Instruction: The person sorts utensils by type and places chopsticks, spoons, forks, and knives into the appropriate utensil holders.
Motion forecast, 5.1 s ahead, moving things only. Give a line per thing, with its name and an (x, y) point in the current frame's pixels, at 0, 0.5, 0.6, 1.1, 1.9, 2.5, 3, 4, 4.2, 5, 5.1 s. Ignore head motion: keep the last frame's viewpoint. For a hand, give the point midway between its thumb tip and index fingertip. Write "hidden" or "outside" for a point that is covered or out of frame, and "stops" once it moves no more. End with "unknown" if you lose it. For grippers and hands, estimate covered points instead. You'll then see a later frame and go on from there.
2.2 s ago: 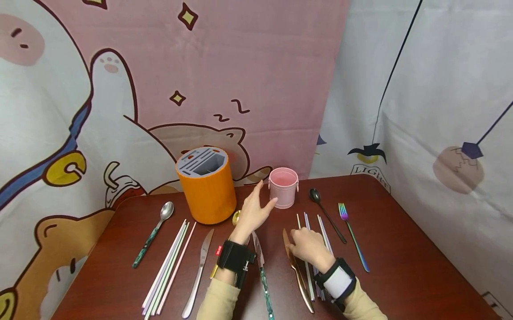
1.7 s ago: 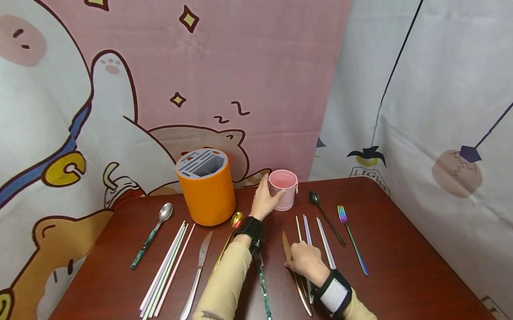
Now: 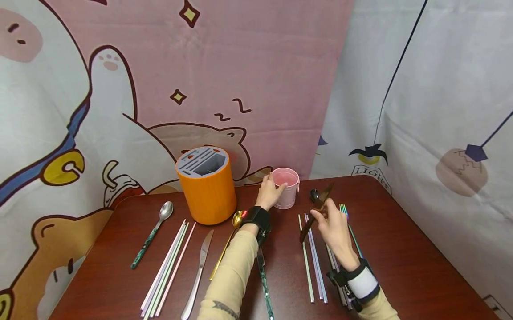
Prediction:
rose-gold table knife: (317, 211) (323, 178) (322, 175) (305, 174) (298, 178) (300, 171) stops
green-handled knife: (264, 277) (264, 277) (264, 277) (264, 277) (264, 277) (264, 277) (264, 277) (263, 268) (265, 269) (266, 236) (267, 234)
left hand: (278, 178) (278, 179) (278, 179) (278, 179) (278, 179) (278, 178) (277, 174) (268, 281) (265, 280) (265, 247) (265, 246)
right hand: (316, 212) (329, 175) (325, 172) (307, 174) (300, 182) (303, 188) (300, 202) (282, 218) (280, 220) (272, 225) (270, 227)

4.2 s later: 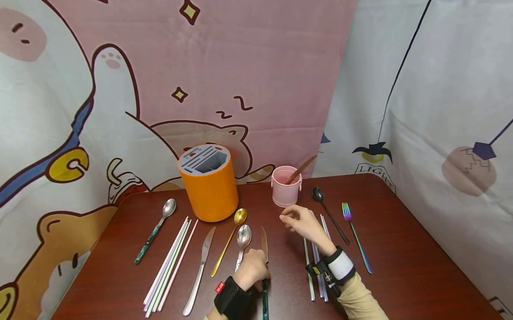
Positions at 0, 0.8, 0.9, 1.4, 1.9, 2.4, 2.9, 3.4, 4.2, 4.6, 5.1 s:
green-handled knife: (265, 268) (267, 234) (267, 233) (270, 230) (270, 229) (273, 228) (280, 221) (287, 216) (319, 177) (304, 173) (301, 174)
silver table knife: (200, 269) (200, 269) (200, 269) (200, 269) (200, 269) (200, 269) (200, 269) (203, 258) (202, 259) stops
left hand: (266, 278) (265, 245) (266, 244) (268, 242) (268, 241) (240, 250) (197, 259) (200, 266) stops
right hand: (281, 219) (273, 224) (271, 225) (267, 230) (267, 231) (271, 227) (278, 221) (285, 213) (324, 175) (302, 172) (298, 177)

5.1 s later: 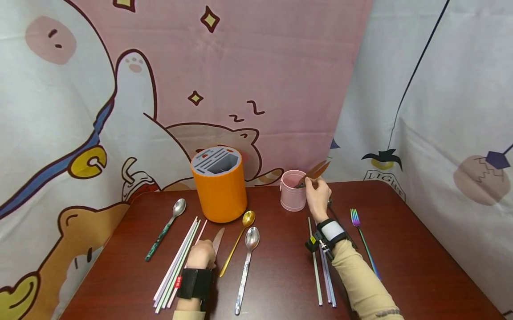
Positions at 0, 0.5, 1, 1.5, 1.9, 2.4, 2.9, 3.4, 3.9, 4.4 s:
silver table knife: (214, 256) (214, 256) (214, 255) (215, 255) (214, 250) (221, 239) (226, 235) (244, 229) (258, 229) (264, 228)
right hand: (307, 180) (308, 184) (311, 185) (313, 191) (303, 199) (290, 205) (279, 212) (264, 223) (259, 228) (260, 232)

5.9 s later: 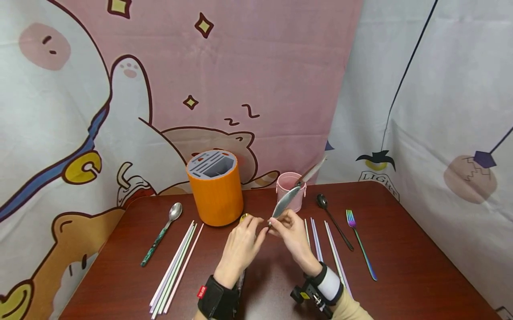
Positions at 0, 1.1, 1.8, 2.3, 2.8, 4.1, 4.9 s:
silver table knife: (271, 222) (321, 198) (332, 189) (325, 172) (308, 175) stops
left hand: (264, 228) (287, 198) stops
right hand: (272, 221) (324, 196) (333, 188) (325, 173) (308, 178) (304, 186) (301, 197)

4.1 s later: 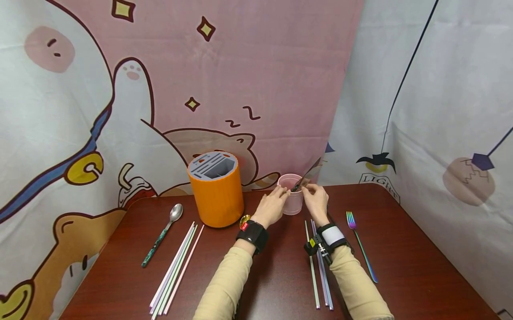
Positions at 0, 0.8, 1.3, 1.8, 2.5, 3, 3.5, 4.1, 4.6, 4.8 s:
green-handled spoon: (163, 234) (163, 234) (163, 234) (163, 234) (163, 234) (163, 234) (163, 234) (169, 228) (172, 226) (170, 223)
left hand: (287, 199) (287, 200) (267, 183) (227, 176) (219, 181) (207, 182) (176, 177) (163, 230) (163, 233) (160, 230)
right hand: (304, 187) (301, 198) (294, 203) (264, 186) (228, 176) (222, 180) stops

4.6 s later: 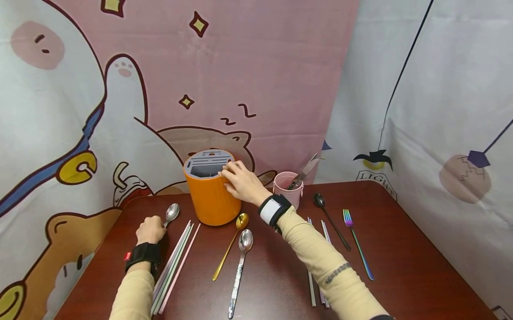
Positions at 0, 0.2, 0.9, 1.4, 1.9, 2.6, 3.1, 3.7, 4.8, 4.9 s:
green-handled spoon: (163, 227) (161, 224) (154, 166) (164, 141) (180, 155) (187, 165) stops
left hand: (158, 233) (155, 229) (149, 164) (163, 137) (177, 149) (183, 164) (182, 166) (181, 165) (223, 227) (227, 234)

